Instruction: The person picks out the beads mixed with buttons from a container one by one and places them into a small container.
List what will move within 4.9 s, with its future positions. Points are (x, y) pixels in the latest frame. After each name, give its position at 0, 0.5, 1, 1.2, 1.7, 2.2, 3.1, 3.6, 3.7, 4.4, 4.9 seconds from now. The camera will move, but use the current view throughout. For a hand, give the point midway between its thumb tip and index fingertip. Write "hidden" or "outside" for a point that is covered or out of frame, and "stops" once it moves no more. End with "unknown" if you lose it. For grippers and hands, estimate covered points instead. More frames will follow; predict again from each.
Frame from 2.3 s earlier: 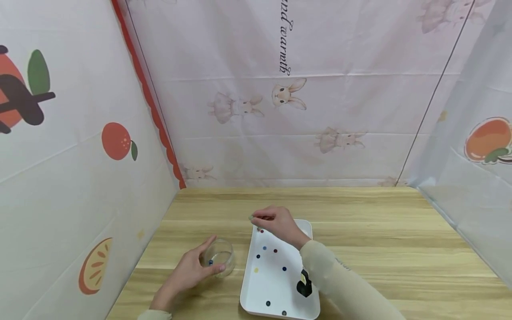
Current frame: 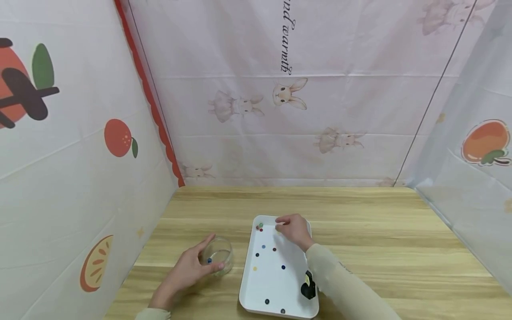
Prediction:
pale green bead: (278, 227) (278, 227) (277, 226) (278, 226) (277, 227) (272, 223) (236, 223) (222, 231) (221, 234) (218, 246) hidden
right hand: (273, 224) (275, 227) (274, 226) (274, 227) (274, 228) (268, 223) (233, 223) (219, 231) (218, 234) (215, 245) (233, 219)

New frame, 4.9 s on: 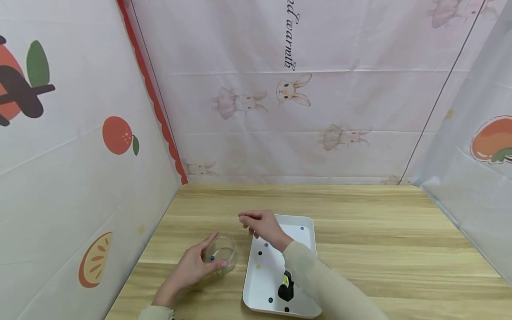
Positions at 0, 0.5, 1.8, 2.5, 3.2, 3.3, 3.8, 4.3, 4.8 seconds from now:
amber brown bead: (261, 226) (261, 226) (261, 226) (261, 227) (263, 222) (263, 222) (253, 220) (242, 221) (229, 230)
right hand: (236, 217) (257, 213) (260, 225) (256, 228) (259, 222) (259, 220) (249, 219) (238, 220) (225, 230)

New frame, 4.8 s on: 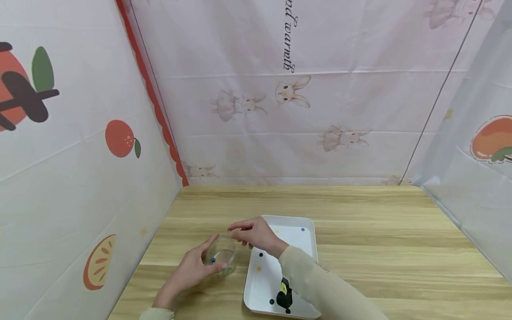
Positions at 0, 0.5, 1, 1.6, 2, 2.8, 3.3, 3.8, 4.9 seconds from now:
amber brown bead: (230, 232) (223, 243) (216, 256) stops
right hand: (225, 232) (219, 243) (225, 237) (241, 223) (251, 221) (259, 226) stops

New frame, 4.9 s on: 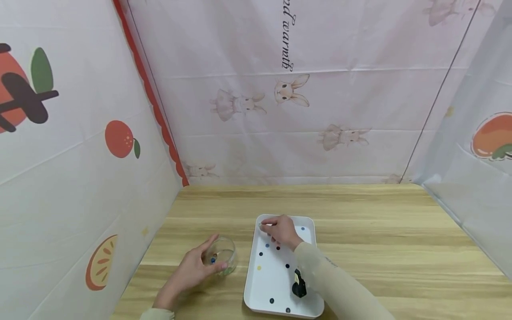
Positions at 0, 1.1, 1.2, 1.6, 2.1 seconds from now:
pale green bead: (260, 225) (232, 233) (229, 237) (223, 247) (222, 250)
right hand: (257, 226) (228, 234) (226, 237) (221, 248) (221, 250)

